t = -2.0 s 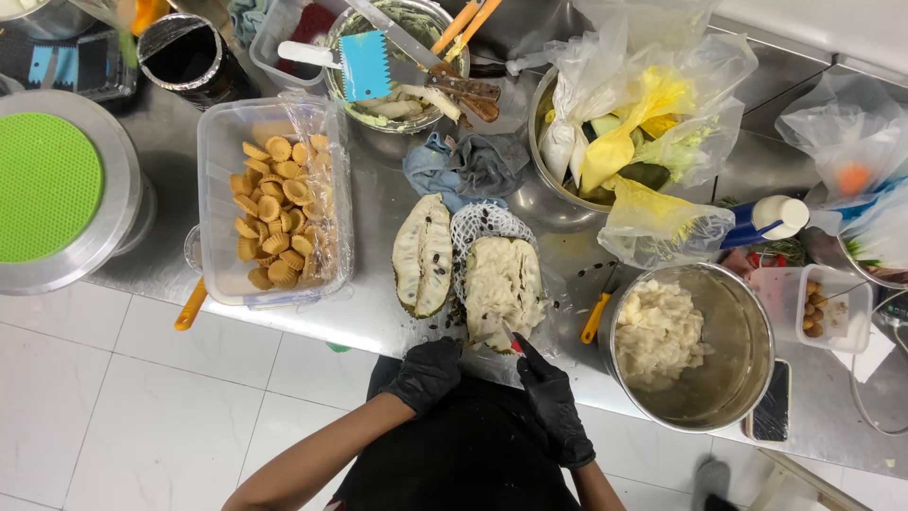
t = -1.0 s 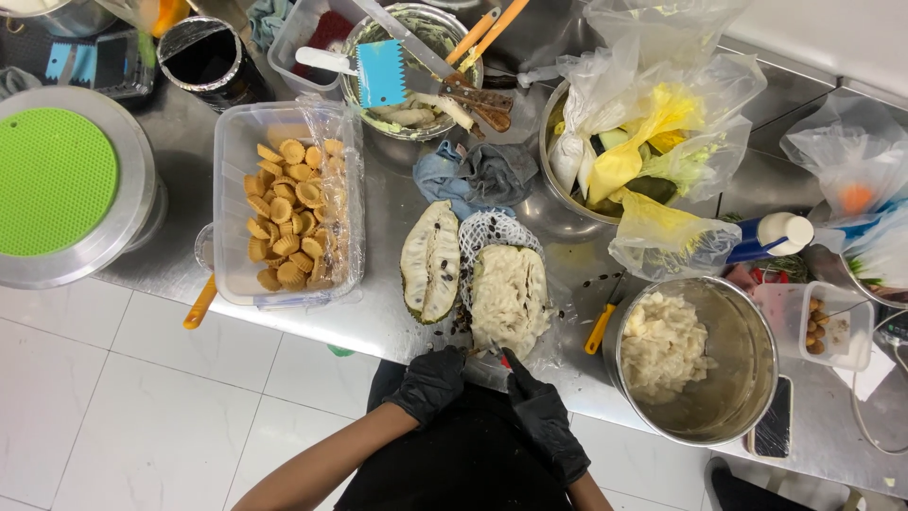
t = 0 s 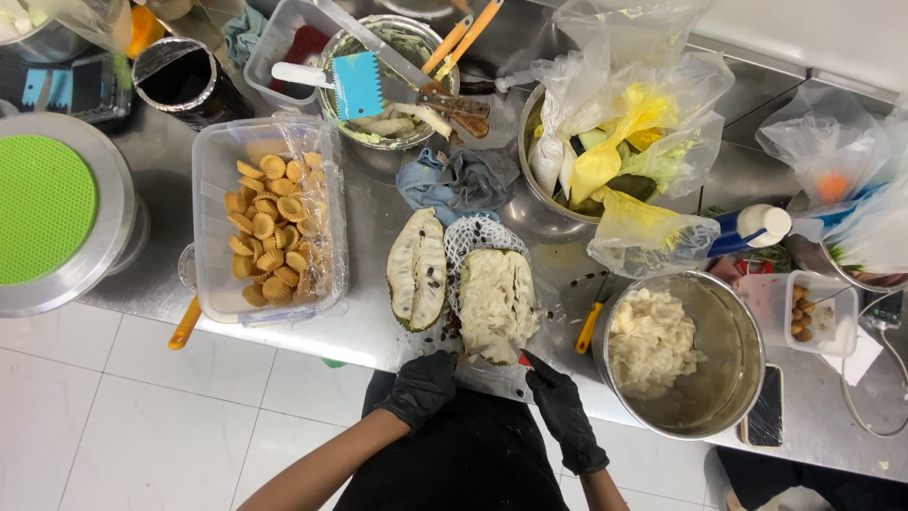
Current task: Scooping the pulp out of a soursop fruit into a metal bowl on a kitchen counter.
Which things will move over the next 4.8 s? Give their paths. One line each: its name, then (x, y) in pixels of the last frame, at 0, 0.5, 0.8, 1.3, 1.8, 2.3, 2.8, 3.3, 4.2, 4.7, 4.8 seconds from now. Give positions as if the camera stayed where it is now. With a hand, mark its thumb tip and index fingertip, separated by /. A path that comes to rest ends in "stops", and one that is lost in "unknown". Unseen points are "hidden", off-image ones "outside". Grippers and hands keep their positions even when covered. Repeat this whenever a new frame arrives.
small red-handled knife: (521, 358) (514, 354) (508, 357) (512, 358) (515, 360) (519, 359) (508, 357) (517, 352) (515, 345) (503, 355) (526, 334)
metal spoon: (465, 356) (464, 355) (466, 354) (464, 356) (467, 350) (464, 334) (455, 347) stops
left hand: (449, 373)/(450, 366) (448, 368)/(447, 365) (446, 369)/(449, 363) (446, 370)/(449, 363) (452, 372)/(451, 367) (438, 367)/(450, 340) (441, 373)/(442, 366) (436, 371)/(438, 360) stops
right hand: (527, 375)/(526, 351) (528, 372)/(521, 358) (523, 373)/(516, 357) (520, 375)/(515, 354) (522, 379)/(520, 354) (526, 382)/(524, 356) (515, 403)/(516, 357) (520, 401)/(524, 355) (524, 391)/(522, 345) (516, 402)/(510, 356) (532, 386)/(531, 339)

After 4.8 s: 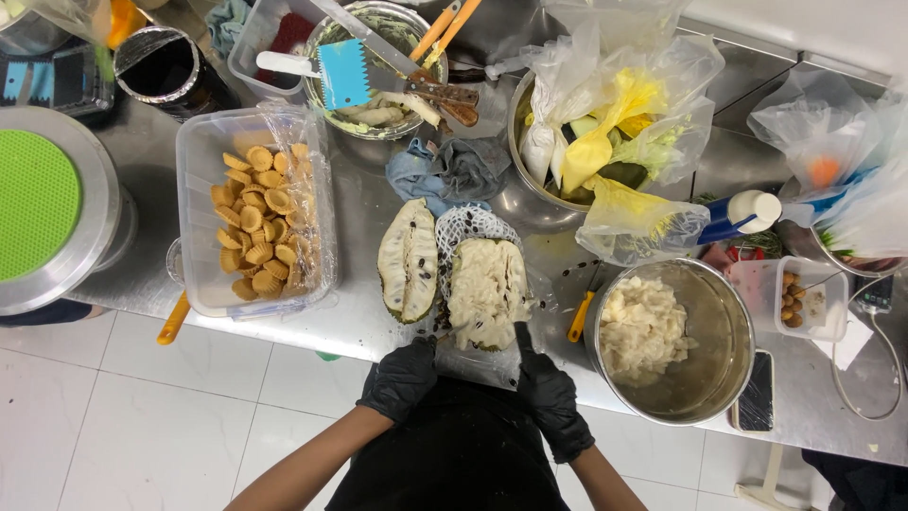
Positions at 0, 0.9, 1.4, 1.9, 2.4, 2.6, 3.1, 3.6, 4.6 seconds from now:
small red-handled knife: (518, 322) (506, 324) (495, 337) (518, 321) (508, 329) (502, 336) (505, 328) (512, 321) (496, 328)
right hand: (524, 373)/(523, 327) (514, 374)/(510, 326) (512, 381)/(502, 338) (528, 370)/(523, 325) (525, 371)/(515, 329) (521, 377)/(509, 339) (523, 371)/(512, 330) (527, 367)/(517, 326) (514, 368)/(502, 330)

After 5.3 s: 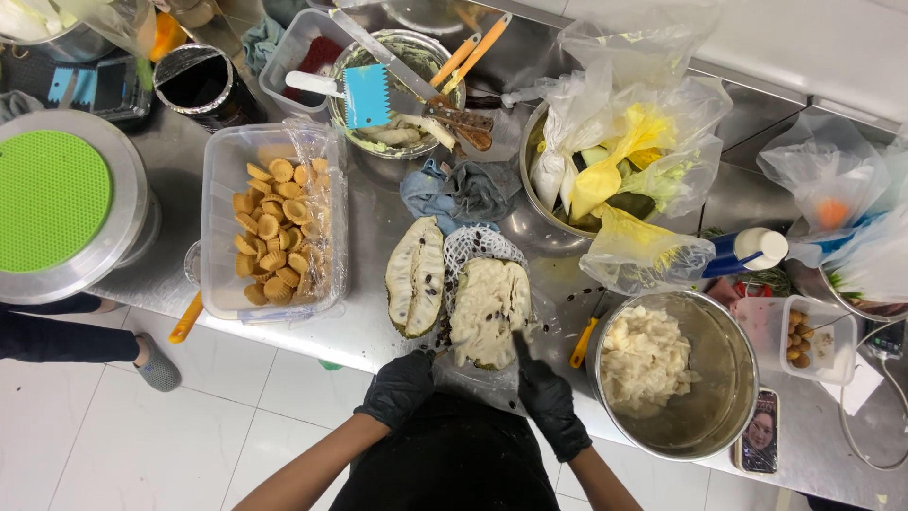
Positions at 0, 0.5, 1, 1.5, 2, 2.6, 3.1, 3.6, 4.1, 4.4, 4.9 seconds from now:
small red-handled knife: (515, 331) (507, 339) (498, 347) (495, 355) (509, 343) (503, 341) (495, 350) (516, 329) (500, 343) (520, 333) (523, 339)
metal spoon: (441, 351) (442, 350) (439, 350) (437, 351) (436, 352) (436, 352) (435, 351) (437, 352) (438, 351) (450, 346) (464, 337)
left hand: (426, 373)/(424, 371) (425, 374)/(425, 369) (422, 369)/(419, 366) (424, 379)/(414, 370) (420, 376)/(414, 372) (418, 374)/(414, 371) (419, 374)/(414, 371) (418, 373)/(413, 370) (420, 375)/(413, 370) (422, 374)/(420, 369) (451, 353)/(452, 345)
right hand: (526, 376)/(520, 335) (523, 380)/(513, 344) (512, 392)/(504, 350) (513, 399)/(504, 356) (516, 390)/(514, 346) (516, 391)/(511, 345) (512, 399)/(503, 354) (528, 369)/(519, 330) (516, 392)/(506, 347) (528, 370)/(525, 334) (535, 373)/(526, 341)

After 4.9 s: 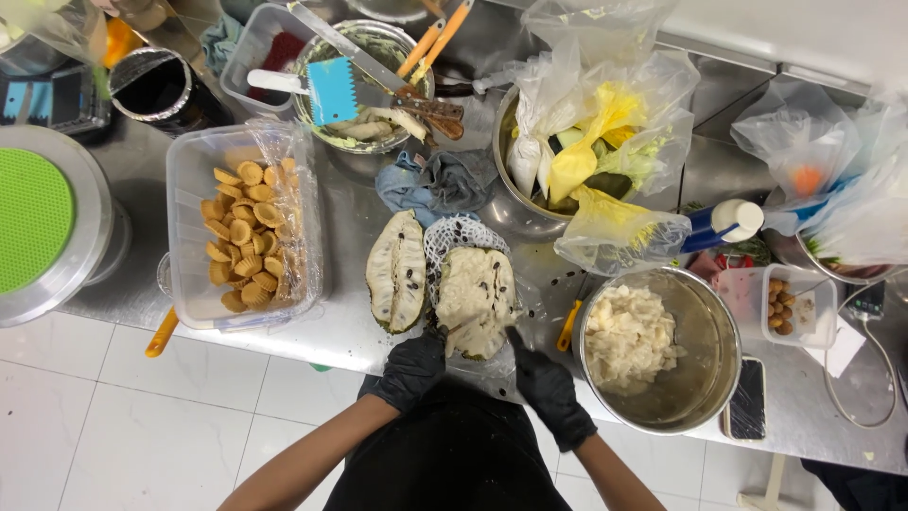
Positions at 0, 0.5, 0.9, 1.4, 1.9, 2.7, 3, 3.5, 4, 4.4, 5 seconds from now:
small red-handled knife: (508, 328) (501, 345) (495, 338) (486, 350) (488, 340) (495, 349) (495, 344) (492, 346) (509, 326) (500, 333) (497, 344)
metal spoon: (450, 329) (440, 355) (440, 360) (439, 355) (442, 354) stops
left hand: (438, 347)/(438, 339) (426, 376)/(425, 371) (429, 386)/(428, 378) (427, 378)/(427, 371) (428, 379)/(427, 372) (426, 379)/(427, 366) stops
right hand: (522, 361)/(511, 330) (518, 389)/(506, 346) (510, 385)/(503, 338) (505, 396)/(495, 351) (505, 386)/(495, 341) (509, 393)/(503, 349) (507, 392)/(501, 348) (508, 393)/(497, 348) (521, 367)/(514, 328) (520, 372)/(507, 334) (516, 379)/(501, 344)

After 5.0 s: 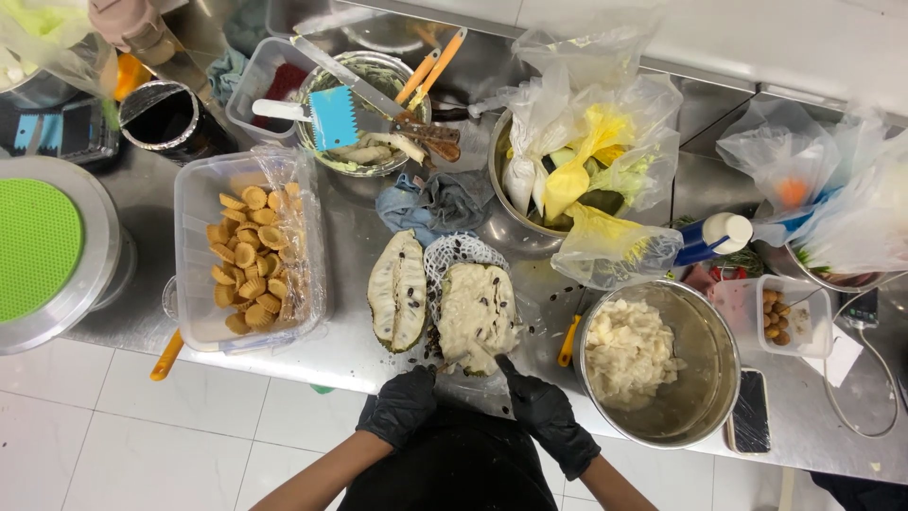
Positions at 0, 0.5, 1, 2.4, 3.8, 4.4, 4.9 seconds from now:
small red-handled knife: (497, 356) (498, 351) (510, 322) (494, 380) (493, 374) (490, 382) (498, 378)
metal spoon: (448, 365) (449, 362) (459, 349) (454, 380) (458, 381) (448, 372) (446, 367)
left hand: (426, 386)/(430, 376) (427, 388)/(429, 377) (442, 363)/(438, 367) (444, 402)/(441, 399) (442, 397)/(440, 398) (429, 386)/(429, 385) (425, 384)/(427, 380)
right hand: (516, 391)/(501, 355) (515, 389)/(505, 350) (521, 359)/(514, 323) (506, 396)/(497, 384) (500, 394)/(499, 374) (502, 399)/(498, 386) (507, 396)/(505, 374)

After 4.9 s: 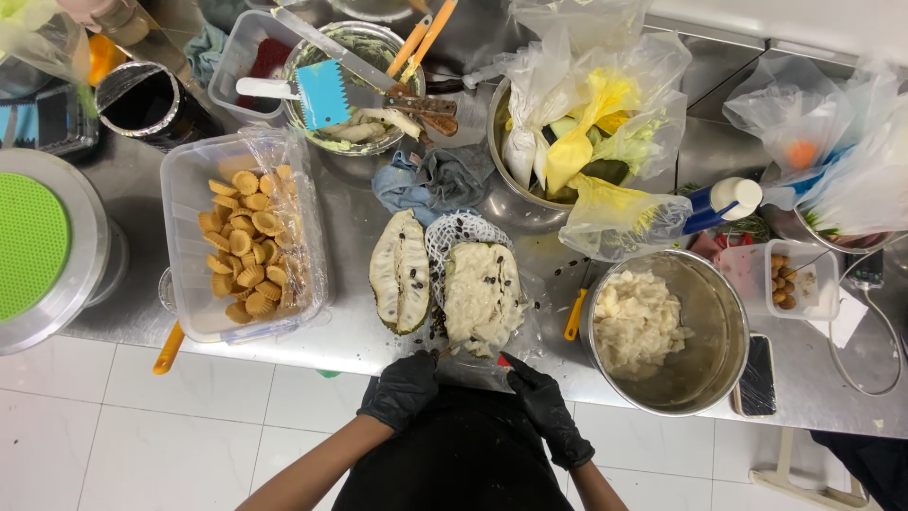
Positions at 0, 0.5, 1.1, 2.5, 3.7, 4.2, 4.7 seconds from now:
small red-handled knife: (501, 359) (502, 362) (499, 368) (507, 383) (520, 375) (500, 372) (508, 377)
right hand: (510, 377)/(507, 355) (510, 382)/(506, 358) (509, 400)/(506, 361) (517, 415)/(514, 377) (525, 399)/(525, 373) (507, 397)/(510, 371) (513, 407)/(520, 374)

